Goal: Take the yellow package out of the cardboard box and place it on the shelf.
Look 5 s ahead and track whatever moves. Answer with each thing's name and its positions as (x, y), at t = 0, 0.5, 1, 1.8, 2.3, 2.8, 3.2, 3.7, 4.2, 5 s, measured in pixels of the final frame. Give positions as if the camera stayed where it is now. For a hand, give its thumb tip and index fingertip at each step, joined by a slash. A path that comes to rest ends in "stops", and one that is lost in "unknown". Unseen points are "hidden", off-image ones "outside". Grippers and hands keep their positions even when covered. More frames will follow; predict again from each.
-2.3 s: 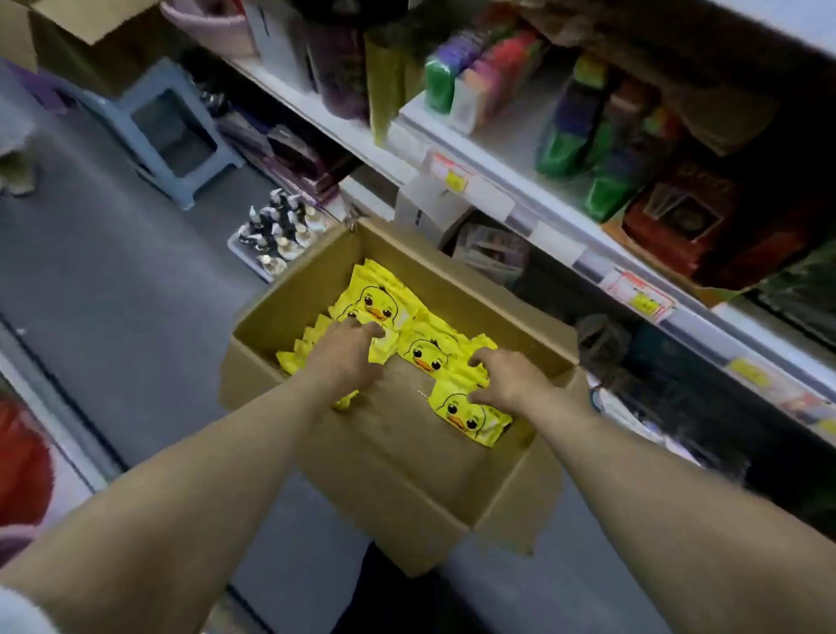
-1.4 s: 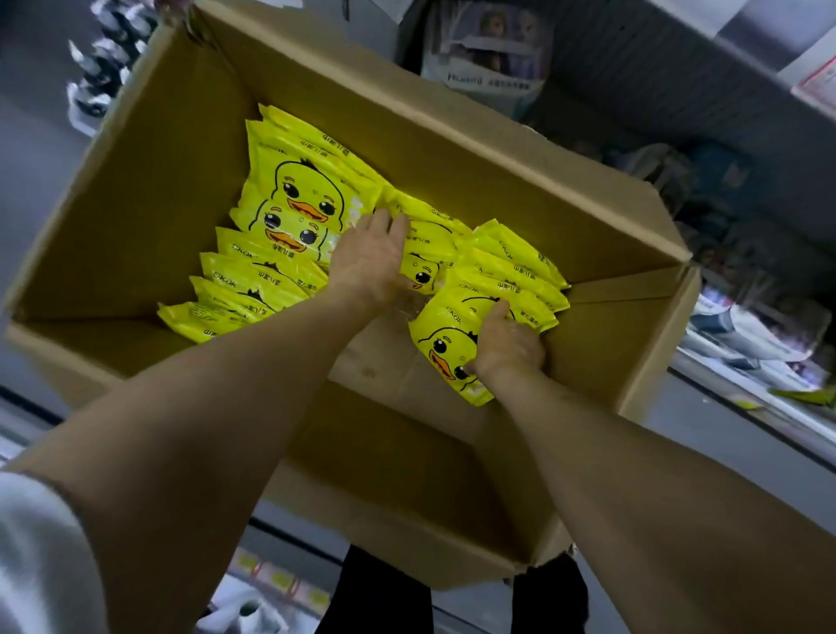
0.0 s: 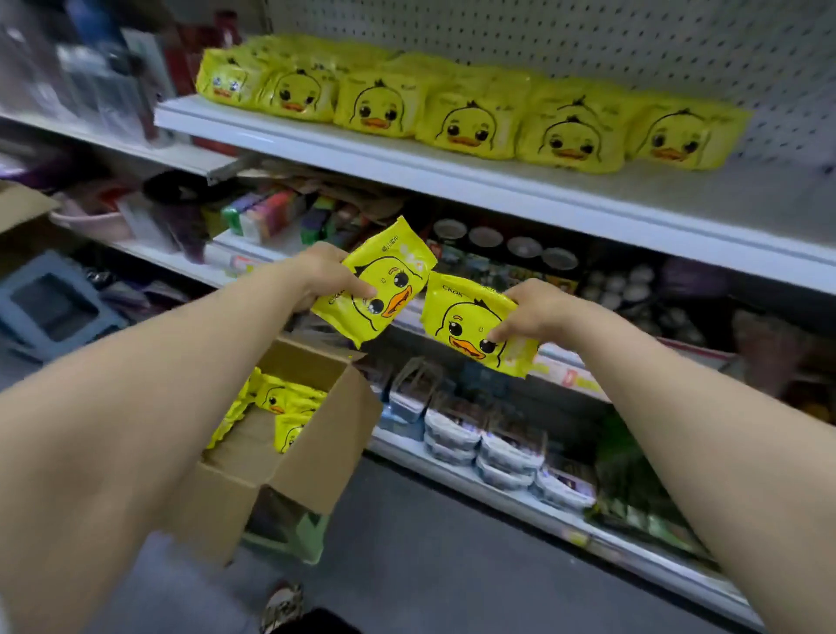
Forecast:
yellow duck wipes pack: (379, 281) (639, 166) (726, 146) (687, 132) (681, 108) hidden hidden hidden hidden hidden
yellow duck wipes pack: (477, 327) (777, 244) (831, 231) (724, 182) (662, 162) (679, 146) (679, 149) (679, 149) hidden hidden
left hand: (371, 303)/(369, 291) (630, 187)/(611, 165) (734, 143)/(723, 115) (674, 143)/(677, 114) (677, 100)/(671, 77) (662, 138)/(660, 97) (576, 229)/(573, 170) (329, 268)/(316, 215) (190, 347)/(187, 320) (158, 434)/(164, 433)
right hand: (483, 343)/(496, 328) (811, 276)/(812, 255) outside (755, 177)/(753, 164) (685, 156)/(700, 131) (706, 158)/(742, 116) (635, 230)/(658, 173) (375, 265)/(372, 208) (243, 341)/(252, 318) (213, 377)/(232, 358)

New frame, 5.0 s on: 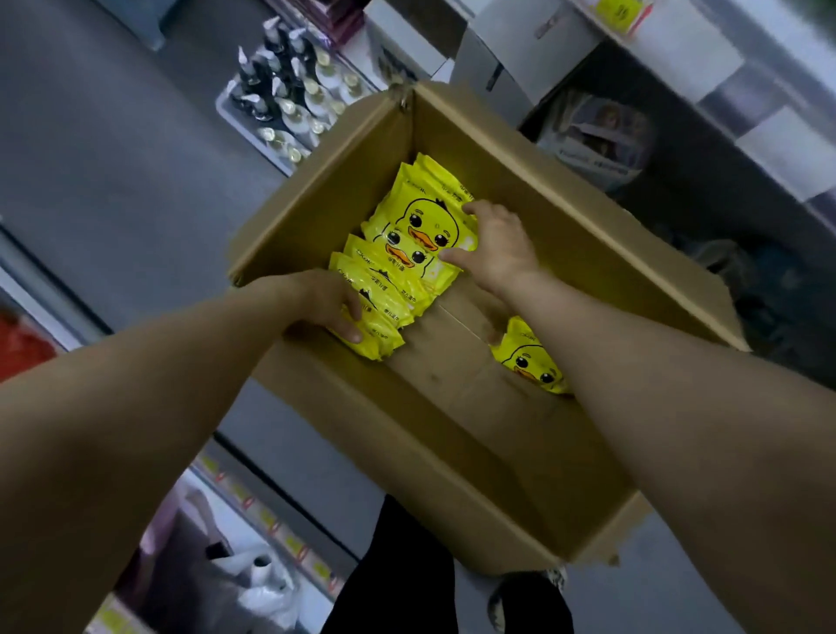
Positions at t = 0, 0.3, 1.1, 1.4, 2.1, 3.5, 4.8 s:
yellow duck wipes pack: (364, 336) (359, 336) (369, 336) (413, 363) outside hidden hidden
yellow duck wipes pack: (432, 225) (423, 229) (451, 297) (519, 303) outside hidden hidden
left hand: (360, 341)/(358, 319) (356, 337)/(359, 315) (367, 322)/(368, 314) (422, 337)/(421, 339) outside unknown
right hand: (440, 255)/(465, 210) (426, 246)/(452, 213) (455, 285)/(473, 281) (525, 306)/(542, 301) outside unknown

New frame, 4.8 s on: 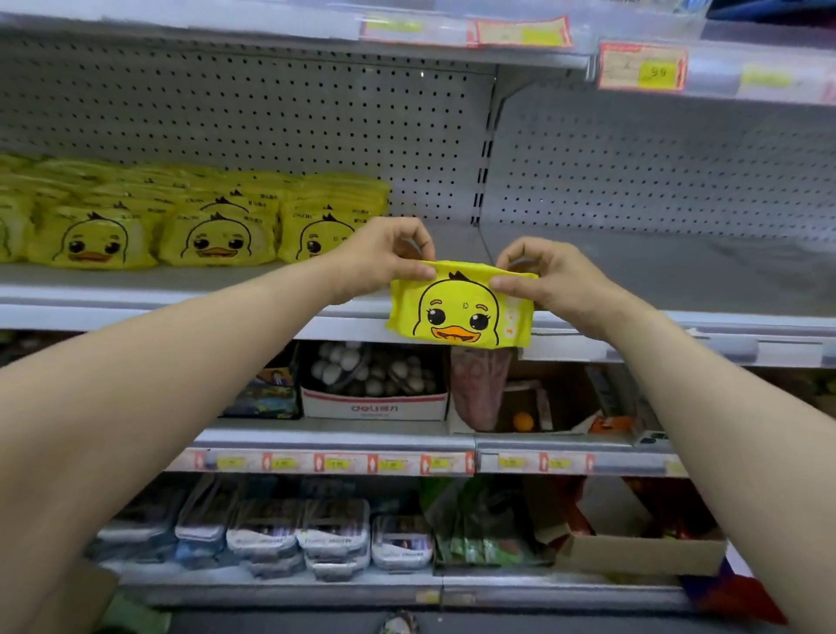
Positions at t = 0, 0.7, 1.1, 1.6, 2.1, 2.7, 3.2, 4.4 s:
yellow duck wipes pack: (460, 306) (442, 220) (440, 197) (427, 198) (426, 197) (424, 196) (439, 212) hidden
left hand: (432, 278)/(428, 263) (426, 208)/(423, 196) (433, 208)/(434, 180) (421, 205)/(416, 180) (417, 203)/(413, 167) (392, 225)/(380, 180) (239, 364)/(203, 294) outside
right hand: (491, 285)/(502, 277) (467, 205)/(471, 197) (462, 182)/(463, 172) (436, 202)/(448, 185) (443, 204)/(462, 176) (436, 220)/(443, 179) (322, 353)/(311, 287) outside

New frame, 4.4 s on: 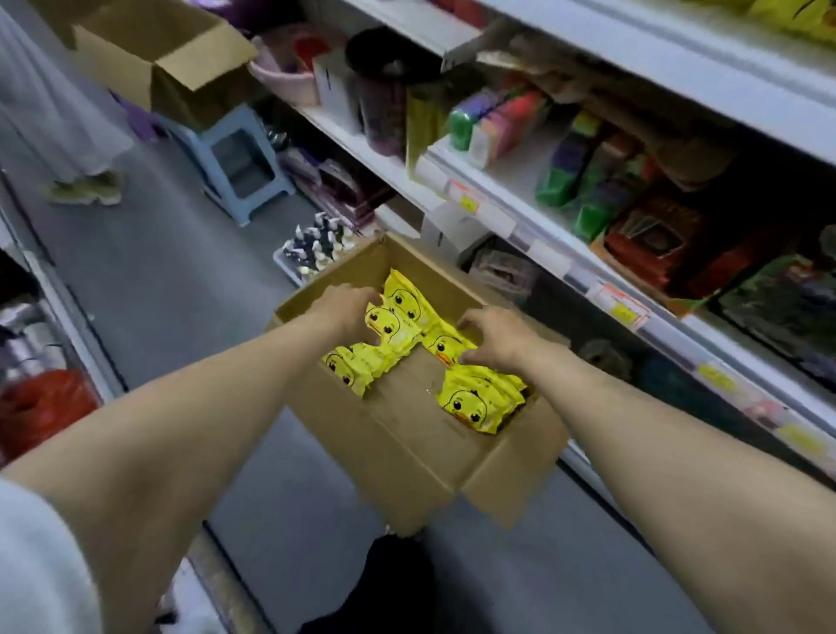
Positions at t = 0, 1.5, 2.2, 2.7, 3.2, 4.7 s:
yellow duck wipes pack: (391, 327) (377, 323) (390, 341) (396, 347) (422, 360) hidden
left hand: (385, 347)/(380, 302) (359, 358)/(359, 354) (351, 371)/(359, 355) (344, 376)/(358, 354) (346, 362)/(350, 354) unknown
right hand: (456, 363)/(459, 331) (378, 325)/(403, 324) (388, 339)/(397, 340) (396, 335)/(410, 345) (423, 345)/(447, 349) unknown

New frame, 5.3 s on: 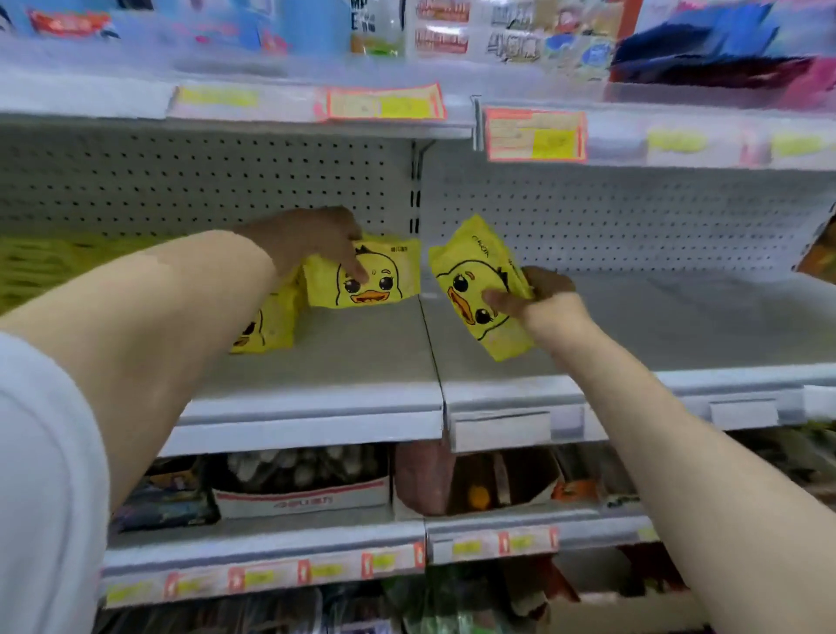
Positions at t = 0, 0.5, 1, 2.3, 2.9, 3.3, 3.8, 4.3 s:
yellow duck wipes pack: (364, 273) (354, 270) (355, 268) (355, 243) hidden hidden hidden hidden
yellow duck wipes pack: (482, 289) (456, 267) (429, 260) (353, 279) stops
left hand: (374, 285)/(353, 264) (363, 277)/(353, 251) (355, 271)/(351, 239) (332, 262)/(321, 245) (346, 272)/(335, 230) (284, 370)/(255, 312) outside unknown
right hand: (482, 292)/(497, 293) (455, 265)/(464, 264) (426, 259)/(434, 254) (374, 253)/(378, 254) (378, 272)/(380, 228) (343, 350)/(338, 291) outside/(17, 581) outside

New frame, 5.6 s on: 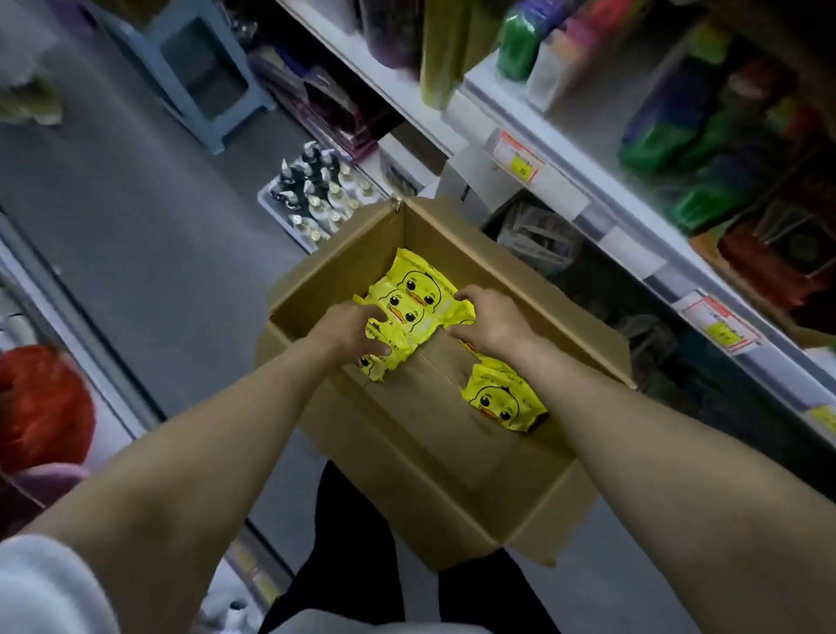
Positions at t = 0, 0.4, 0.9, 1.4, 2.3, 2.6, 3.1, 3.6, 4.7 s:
yellow duck wipes pack: (376, 362) (370, 348) (366, 353) (371, 361) (506, 491) outside outside hidden hidden
yellow duck wipes pack: (402, 312) (402, 312) (403, 308) (432, 339) (629, 459) outside hidden hidden hidden
left hand: (391, 354)/(385, 321) (374, 347)/(378, 328) (377, 347)/(383, 330) (355, 371)/(370, 349) (528, 519)/(523, 444) outside outside unknown
right hand: (445, 331)/(456, 297) (413, 295)/(438, 269) (416, 308)/(429, 304) (436, 333)/(456, 339) (643, 489)/(678, 480) outside unknown

